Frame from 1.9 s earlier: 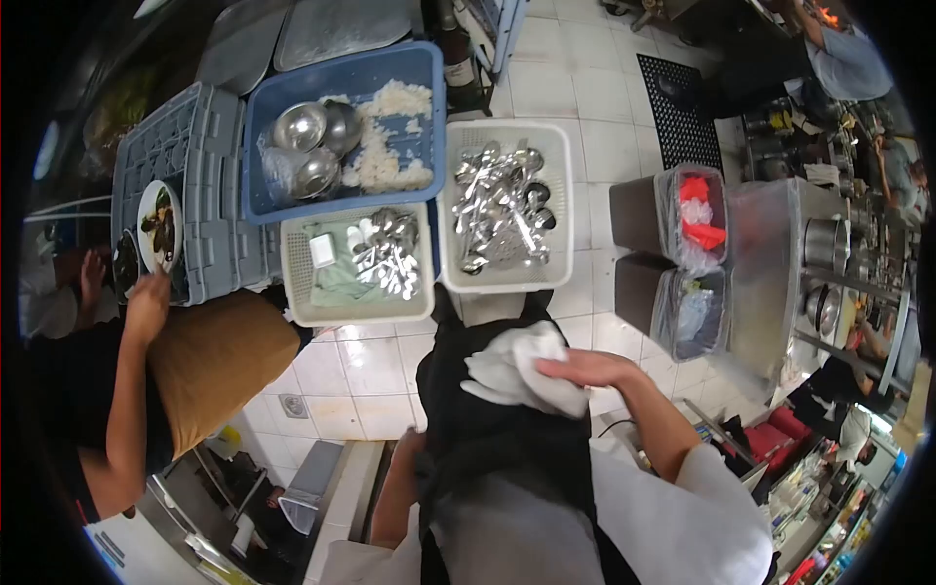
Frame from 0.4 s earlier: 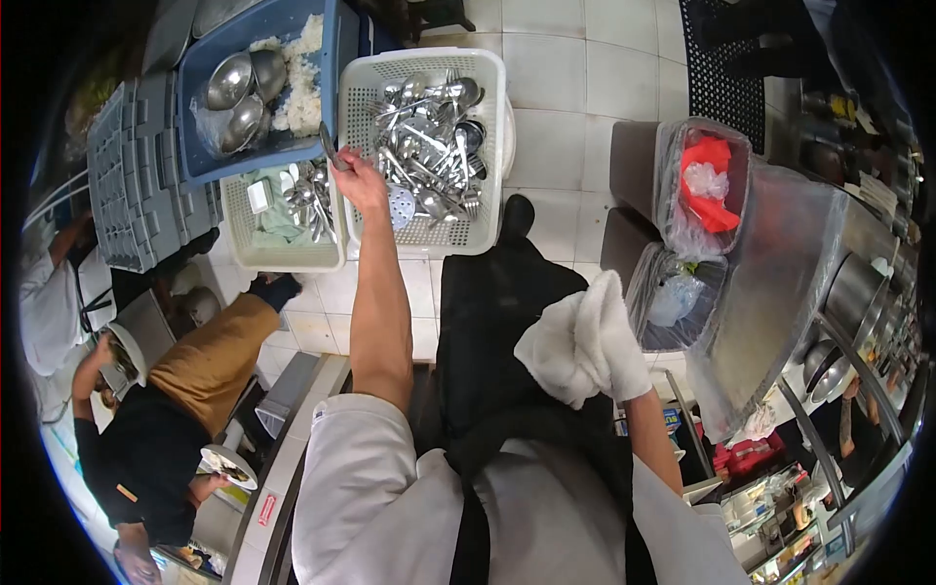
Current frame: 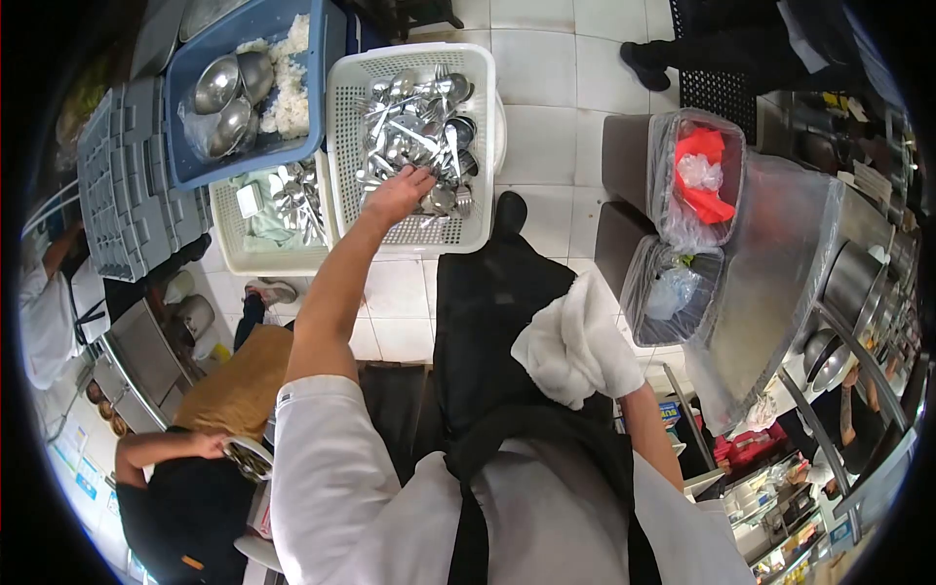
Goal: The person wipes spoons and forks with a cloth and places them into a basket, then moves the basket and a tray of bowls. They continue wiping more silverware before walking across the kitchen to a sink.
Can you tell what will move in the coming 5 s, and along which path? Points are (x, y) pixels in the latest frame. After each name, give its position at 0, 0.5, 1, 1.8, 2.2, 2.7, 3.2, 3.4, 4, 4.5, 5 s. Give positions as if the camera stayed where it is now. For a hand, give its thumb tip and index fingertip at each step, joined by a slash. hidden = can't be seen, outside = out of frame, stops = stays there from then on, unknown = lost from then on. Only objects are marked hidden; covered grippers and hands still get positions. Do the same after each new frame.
white cloth: (575, 345) (571, 348) (562, 345) (566, 330) (532, 282) (564, 302) (572, 305) (578, 309) (599, 302) (421, 336) (260, 405)
bunch of spoons and forks: hidden hidden hidden (447, 179) (418, 140) (361, 170) (409, 156) (417, 142) (426, 146) (324, 311) (169, 409)
left hand: (418, 191)/(430, 180) (388, 209)/(394, 208) (444, 186)/(462, 179) (457, 184)/(447, 173) (441, 161)/(429, 157) (381, 155)/(378, 167) (437, 157)/(420, 164) (440, 158)/(430, 154) (437, 156)/(428, 137) (376, 292)/(406, 282) (201, 416)/(215, 389)
right hand: (583, 297)/(569, 300) (583, 305)/(565, 318) (565, 309)/(546, 336) (578, 299)/(560, 317) (553, 271)/(531, 261) (565, 275)/(549, 278) (575, 276)/(564, 284) (582, 273)/(572, 284) (606, 274)/(599, 290) (421, 352)/(416, 311) (232, 406)/(229, 394)

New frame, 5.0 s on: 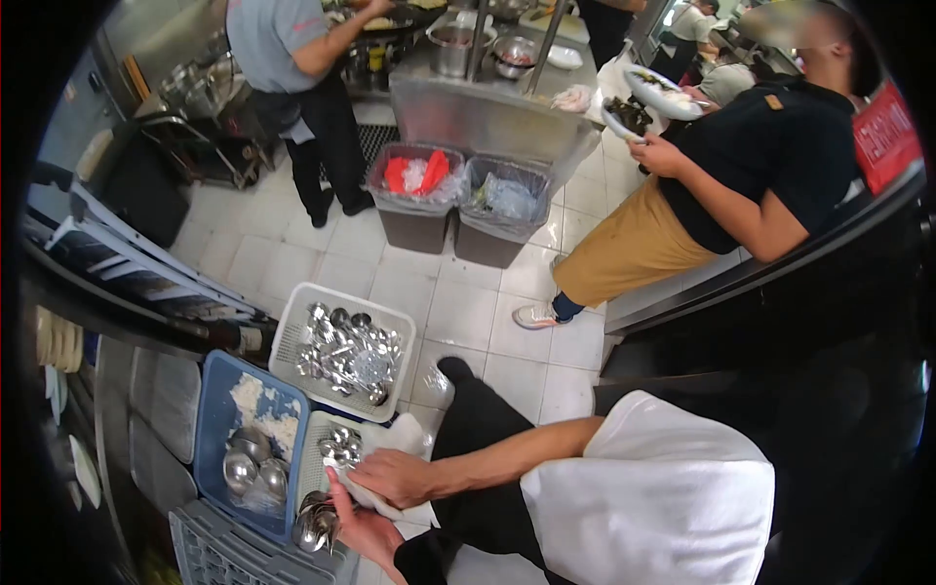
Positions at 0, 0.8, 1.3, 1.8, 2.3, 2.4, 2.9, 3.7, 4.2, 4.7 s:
white cloth: (383, 465) (510, 557) (450, 556) (421, 524) (431, 524) (459, 553) (416, 498) (432, 527) (417, 518) (440, 565)
bunch of spoons and forks: (317, 524) (436, 566) (417, 584) outside outside outside outside outside outside outside
left hand: (331, 483)/(334, 470) (438, 565)/(454, 569) (440, 580)/(448, 575) (435, 580)/(445, 576) (453, 577)/(458, 574) (453, 569)/(460, 567) (450, 578)/(452, 575) (457, 575)/(467, 572) outside/(453, 577) (448, 573)/(448, 569)
right hand: (375, 496)/(355, 478) (509, 549)/(491, 534) (427, 558)/(416, 543) (404, 497)/(396, 496) (408, 518)/(409, 524) (437, 560)/(442, 565) (401, 503)/(405, 499) (409, 527)/(414, 532) (395, 517)/(402, 514) (426, 575)/(433, 574)

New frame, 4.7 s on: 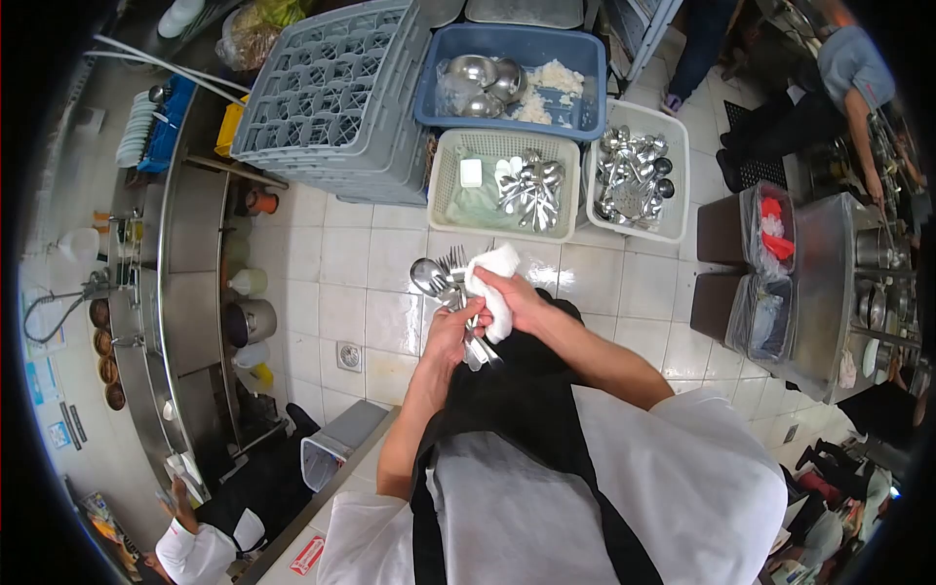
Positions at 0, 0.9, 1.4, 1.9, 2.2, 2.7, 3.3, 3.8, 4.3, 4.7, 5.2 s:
white cloth: (493, 288) (518, 267) (500, 280) (503, 272) (492, 276) (505, 274) (516, 267) (490, 282) (503, 268) (505, 268) (491, 270)
bunch of spoons and forks: (452, 295) (444, 294) (456, 284) (450, 287) (456, 283) (453, 282) (444, 273) (453, 279) (452, 287) stops
left hand: (479, 298)/(482, 298) (462, 297)/(467, 299) (477, 294)/(482, 303) (464, 294)/(473, 295) (482, 299)/(487, 299) (472, 297)/(478, 310) (458, 289)/(465, 292) (469, 299)/(475, 295) (464, 300)/(471, 308) (457, 295)/(470, 301) (464, 305)/(466, 314)
right hand: (480, 273)/(472, 281) (509, 251)/(506, 259) (504, 249)/(490, 256) (505, 251)/(497, 256) (484, 259)/(480, 262) (505, 250)/(492, 257) (502, 254)/(492, 260) (479, 263)/(468, 271) (509, 238)/(496, 243) (506, 241)/(502, 243) (497, 261)/(489, 248)

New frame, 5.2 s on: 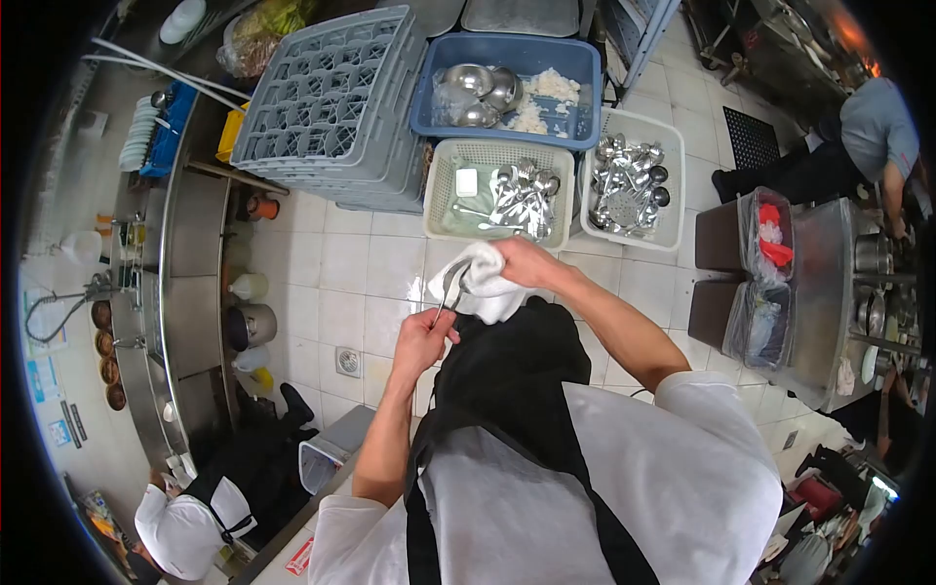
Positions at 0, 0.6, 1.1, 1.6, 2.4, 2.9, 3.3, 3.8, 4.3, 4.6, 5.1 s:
white cloth: (480, 282) (482, 266) (493, 275) (508, 269) (536, 292) (669, 322) (685, 361) (650, 314) (622, 275) (608, 285) (616, 288)
small pale green basket: (499, 193) (499, 193) (499, 193) (499, 193) (499, 193) (499, 193) (499, 214) (404, 274) (245, 108) (274, 43) (305, 24)
bunch of spoons and forks: (445, 298) (445, 290) (462, 288) (488, 300) hidden hidden hidden hidden hidden hidden hidden
left hand: (453, 316)/(455, 325) (462, 305)/(470, 320) (459, 298)/(474, 306) (482, 299)/(495, 316) (509, 283)/(496, 298) (521, 231)/(519, 243) (504, 259)/(499, 255) (432, 349)/(420, 334) (253, 155)/(257, 152) (270, 79)/(271, 79) (287, 53)/(294, 56)
right hand: (485, 273)/(477, 260) (497, 249)/(479, 253) (489, 269)/(474, 271) (516, 244)/(506, 246) (535, 299)/(535, 297) (663, 304)/(668, 305) (683, 343)/(686, 349) (644, 303)/(645, 310) (624, 259)/(621, 267) (595, 271)/(596, 280) (571, 319)/(561, 325)

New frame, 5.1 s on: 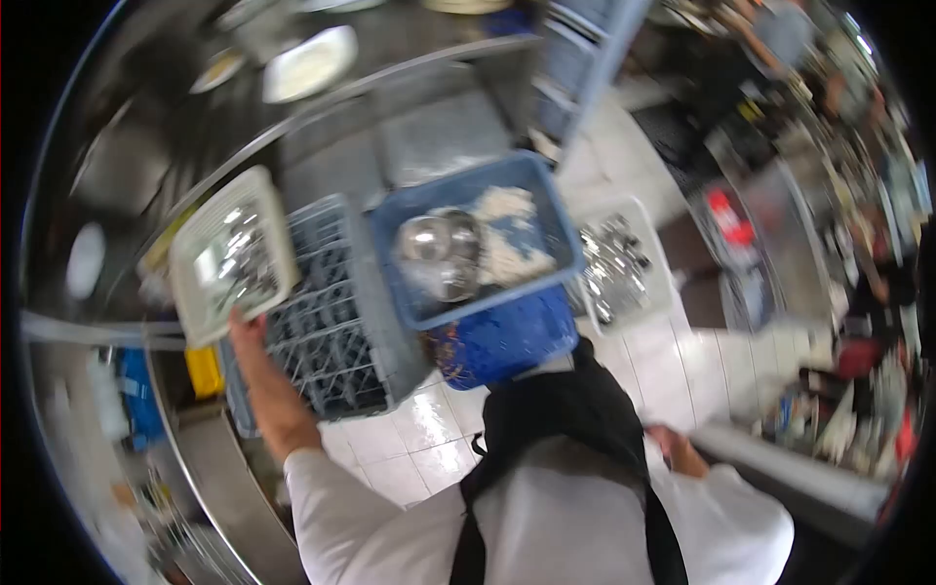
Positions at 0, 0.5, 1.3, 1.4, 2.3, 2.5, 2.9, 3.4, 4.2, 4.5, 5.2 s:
white cloth: (653, 378) (657, 375) (678, 343) (691, 339) (561, 376) (545, 408) (569, 379) (546, 374) (592, 364) (569, 331) (459, 352)
small pale green basket: (231, 254) (340, 267) stops
large white perforated basket: (620, 263) (620, 263) (631, 294) (635, 305) (452, 427) (431, 445) (440, 396) (428, 393) (409, 376) stops
small steel ladle: hidden hidden hidden hidden hidden hidden hidden hidden (395, 333) (395, 333) (399, 381)
left hand: (233, 301)/(241, 298) (318, 298)/(306, 298) (604, 249)/(600, 237) (601, 266)/(594, 257) (377, 488)/(367, 478) (346, 511)/(335, 500) (350, 470)/(344, 460) (333, 449)/(315, 441) (369, 373)/(356, 375) (389, 342)/(364, 344) (388, 418)/(373, 413)
right hand: (640, 428)/(632, 434) (662, 373)/(663, 364) (677, 323)/(677, 329) (687, 324)/(689, 329) (540, 377)/(536, 361) (517, 405)/(507, 388) (544, 373)/(527, 367) (533, 364)/(534, 337) (640, 357)/(615, 341) (602, 304)/(578, 299) (445, 352)/(435, 334)

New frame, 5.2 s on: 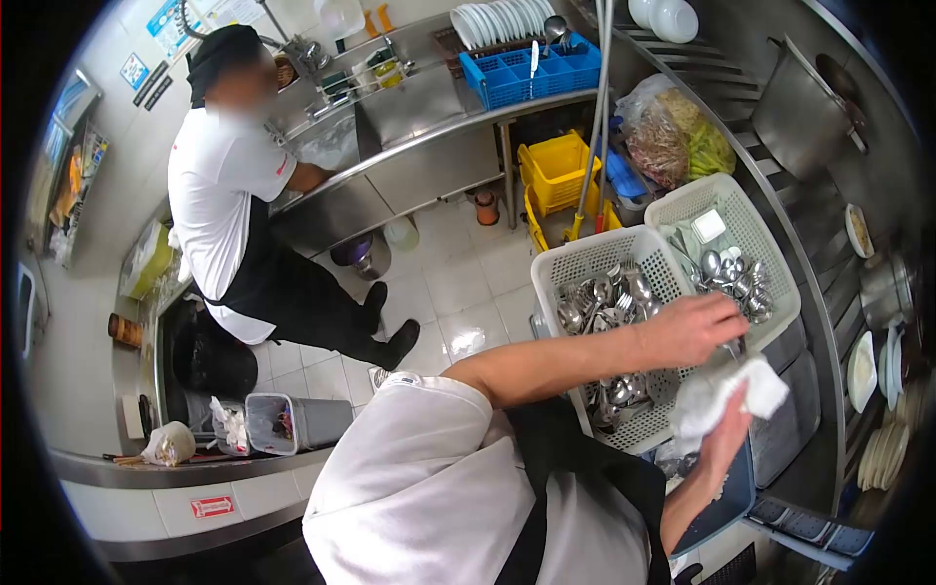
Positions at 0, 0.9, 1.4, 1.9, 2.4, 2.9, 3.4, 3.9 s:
white cloth: (724, 402) (640, 413) (720, 369) (722, 383) (681, 346) (677, 348) (675, 368) (650, 354)
small steel ladle: (727, 347) (645, 340) (679, 360) (718, 380) (768, 310) stops
small steel ladle: hidden (689, 248) (713, 321) (720, 332) (667, 301) (628, 343) (668, 365) (704, 384)
left hand: (714, 337)/(739, 324) (678, 307)/(682, 315) (670, 368)/(665, 373) (683, 380)/(677, 387) (640, 336)/(648, 335) (618, 344)/(635, 346) (638, 348)/(636, 348) (614, 350)/(608, 353)
right hand: (736, 389)/(733, 376) (667, 395)/(662, 387) (736, 359)/(742, 350) (759, 385)/(749, 372) (706, 328)/(699, 326) (675, 347)/(680, 341) (699, 375)/(696, 352) (645, 350)/(640, 338)

